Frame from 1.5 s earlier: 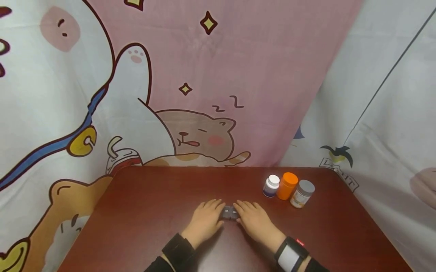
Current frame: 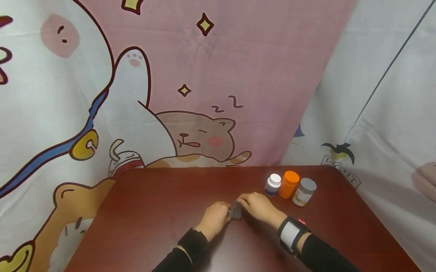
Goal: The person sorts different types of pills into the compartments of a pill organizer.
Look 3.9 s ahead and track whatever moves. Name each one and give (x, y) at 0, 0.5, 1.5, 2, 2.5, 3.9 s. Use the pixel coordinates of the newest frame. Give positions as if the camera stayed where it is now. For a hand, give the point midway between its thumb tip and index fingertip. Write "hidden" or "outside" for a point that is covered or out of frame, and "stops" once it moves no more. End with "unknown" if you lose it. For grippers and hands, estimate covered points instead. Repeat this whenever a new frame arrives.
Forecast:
white pill bottle with dark blue label: (272, 187) (272, 187) (270, 188) (265, 204) (246, 231) (236, 242)
white bottle cap: (275, 178) (275, 178) (269, 191) (266, 198) (245, 224) (238, 237)
left hand: (229, 218) (229, 217) (222, 230) (219, 238) (227, 241) (240, 243)
right hand: (236, 204) (238, 199) (272, 184) (268, 199) (245, 224) (233, 240)

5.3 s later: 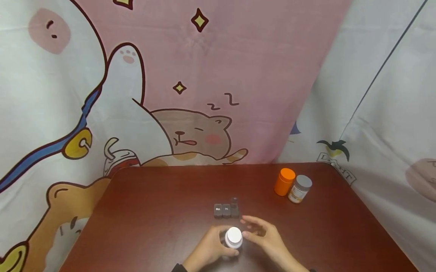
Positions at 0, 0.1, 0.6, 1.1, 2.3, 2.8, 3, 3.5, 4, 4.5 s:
right hand: (241, 229) (240, 236) (228, 240) (230, 241) (227, 241) (230, 238) (238, 240) (237, 243) (227, 240) (232, 236)

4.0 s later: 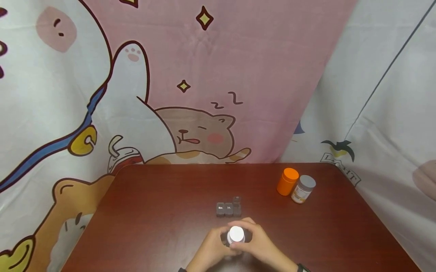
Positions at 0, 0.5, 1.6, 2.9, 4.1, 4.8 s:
white bottle cap: (236, 233) (237, 233) (237, 233) (237, 233) (283, 229) (290, 236)
right hand: (229, 239) (235, 235) (234, 237) (233, 239) (281, 234) (288, 242)

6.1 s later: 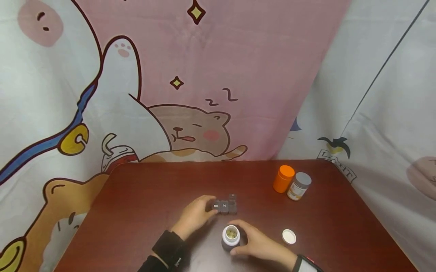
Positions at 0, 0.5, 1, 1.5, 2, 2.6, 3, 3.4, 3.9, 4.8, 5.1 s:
white pill bottle with dark blue label: (230, 238) (241, 223) (248, 203) (246, 203) (243, 201) (241, 201) (240, 201) (240, 200) (238, 199) (243, 201) (248, 201)
right hand: (228, 241) (234, 226) (245, 208) (242, 206) (241, 205) (240, 204) (240, 204) (239, 203) (238, 203) (242, 204) (245, 206)

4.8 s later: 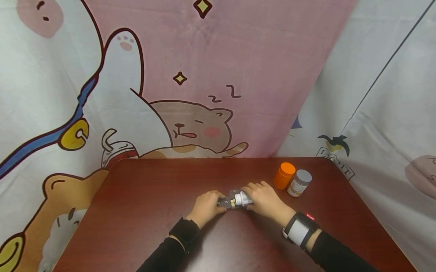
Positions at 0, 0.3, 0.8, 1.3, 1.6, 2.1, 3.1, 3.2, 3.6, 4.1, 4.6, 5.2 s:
white pill bottle with dark blue label: (245, 198) (250, 198) (251, 213) (239, 236) (235, 241) stops
white bottle cap: (288, 233) (288, 233) (288, 233) (288, 233) (288, 233) (288, 233) (290, 232) (289, 232) (289, 232) (285, 224) (262, 222) (240, 233)
left hand: (225, 207) (225, 206) (225, 206) (225, 207) (225, 206) (225, 206) (233, 245) (237, 247) stops
right hand: (244, 201) (247, 202) (248, 218) (238, 238) (234, 245) (233, 246) (281, 235) (284, 234) (284, 235) (279, 225) (259, 225) (241, 239)

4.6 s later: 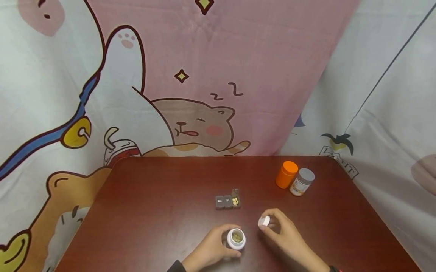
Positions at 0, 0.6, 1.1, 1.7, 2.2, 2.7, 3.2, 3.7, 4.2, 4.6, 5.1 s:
white bottle cap: (264, 221) (241, 232) (236, 235) stops
right hand: (261, 224) (242, 238) (236, 237) (236, 238) (234, 240) (234, 242) (235, 242) (233, 241) (232, 241) (237, 240) (234, 243)

